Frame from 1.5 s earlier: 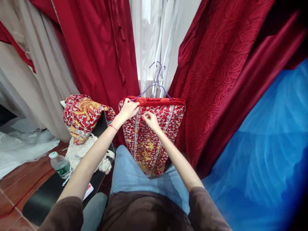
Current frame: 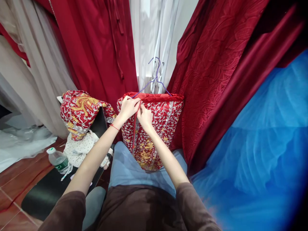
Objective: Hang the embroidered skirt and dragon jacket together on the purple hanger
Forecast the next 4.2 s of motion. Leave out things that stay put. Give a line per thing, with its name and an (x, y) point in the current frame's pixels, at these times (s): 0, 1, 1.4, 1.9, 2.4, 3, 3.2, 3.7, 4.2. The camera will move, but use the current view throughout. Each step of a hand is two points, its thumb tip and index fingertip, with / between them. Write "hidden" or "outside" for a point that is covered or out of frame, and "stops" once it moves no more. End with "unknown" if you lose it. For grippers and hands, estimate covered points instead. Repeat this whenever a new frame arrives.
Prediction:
red embroidered skirt: (150, 131) (150, 130) (149, 130) (148, 129) (149, 130) (153, 133) (153, 135) (148, 139) (144, 143)
left hand: (140, 101)/(140, 104) (138, 101)/(137, 105) (134, 102)/(133, 108) (122, 97)/(119, 95) (115, 92)/(115, 96) (125, 108)/(118, 110) (127, 108)/(121, 111) (123, 103)/(122, 108) (122, 103)/(120, 108)
right hand: (139, 107)/(138, 108) (135, 127)/(138, 132) (156, 102)/(157, 96) (169, 112)/(169, 114) (172, 117)/(173, 123) (182, 112)/(183, 113) (180, 115)/(181, 117) (156, 124)/(157, 124) (151, 135)/(153, 135)

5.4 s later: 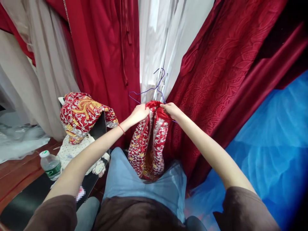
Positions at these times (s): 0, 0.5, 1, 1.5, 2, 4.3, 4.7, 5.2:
red embroidered skirt: (148, 140) (145, 137) (134, 137) (107, 90) (91, 115) (140, 122) (139, 135) (137, 144)
left hand: (148, 106)/(148, 110) (148, 111)/(146, 101) (131, 105)/(129, 100) (72, 54)/(63, 45) (34, 107)/(13, 104) (110, 111)/(115, 107) (126, 103)/(125, 104) (139, 109)/(136, 108)
right hand: (160, 104)/(164, 108) (155, 97)/(156, 97) (132, 131)/(131, 125) (117, 81)/(117, 74) (81, 112)/(74, 107) (153, 105)/(151, 106) (152, 132)/(148, 124) (140, 136)/(128, 128)

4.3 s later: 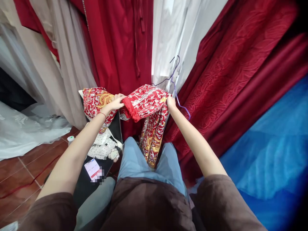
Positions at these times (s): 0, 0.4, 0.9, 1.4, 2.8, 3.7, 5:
red embroidered skirt: (152, 114) (151, 127) (150, 134) (153, 134) (156, 139) (155, 132) (155, 132)
left hand: (125, 103)/(128, 100) (139, 96)/(138, 96) (152, 102)/(149, 100) (149, 112)/(147, 105) unknown
right hand: (167, 97)/(163, 99) (164, 125)/(160, 117) (153, 126)/(142, 118) (173, 120)/(173, 117) (184, 128)/(181, 125) (186, 124)/(185, 125) (185, 134)/(186, 132)

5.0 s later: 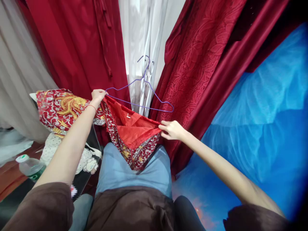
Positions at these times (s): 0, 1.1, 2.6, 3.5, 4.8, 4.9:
red embroidered skirt: (132, 135) (133, 134) (126, 131) (135, 137) (141, 132) (142, 131)
left hand: (105, 94)/(106, 93) (105, 96)/(106, 96) (126, 95)/(126, 94) (126, 94)/(125, 93) (126, 96)/(126, 95) (127, 96)/(126, 95)
right hand: (160, 133)/(161, 130) (156, 106)/(157, 102) (150, 132)/(148, 131) (157, 141)/(156, 134) (162, 100)/(164, 92) (157, 100)/(158, 91)

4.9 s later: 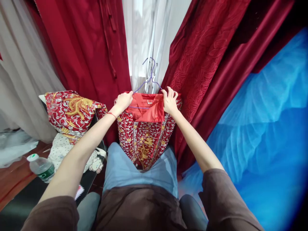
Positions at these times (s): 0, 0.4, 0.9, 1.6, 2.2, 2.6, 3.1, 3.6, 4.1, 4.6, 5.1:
left hand: (132, 96)/(131, 95) (131, 96)/(132, 96) (132, 101)/(131, 98) (128, 96)/(127, 92) (129, 101)/(127, 94) (136, 96)/(129, 100) (137, 94)/(129, 101) (139, 96)/(129, 101) (140, 96)/(130, 102) (136, 104)/(132, 97) (133, 134)/(132, 135)
right hand: (161, 100)/(161, 91) (137, 99)/(135, 99) (127, 90)/(131, 94) (128, 95)/(131, 97) (127, 88)/(132, 96) (119, 79)/(128, 83) (130, 85)/(129, 86) (140, 130)/(140, 131) (136, 127)/(135, 129) (136, 129)/(137, 131) (133, 132)/(133, 133)

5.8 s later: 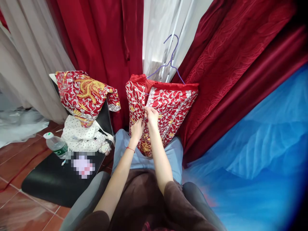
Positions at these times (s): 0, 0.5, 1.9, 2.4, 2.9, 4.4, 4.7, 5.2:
red embroidered skirt: (158, 114) (155, 114) (157, 117) (157, 117) (158, 121) (161, 116) stops
left hand: (143, 122)/(143, 121) (144, 120)/(144, 121) (134, 74)/(132, 79) (135, 63)/(133, 74) (151, 81)/(147, 85) (143, 119)/(143, 118) (148, 122)/(147, 120) (138, 118)/(139, 119)
right hand: (145, 106)/(145, 110) (147, 86)/(147, 88) (192, 88)/(187, 88) (184, 83)/(180, 82) (153, 86)/(153, 83) (150, 110)/(148, 111) (142, 111)/(142, 112) (140, 112)/(140, 115)

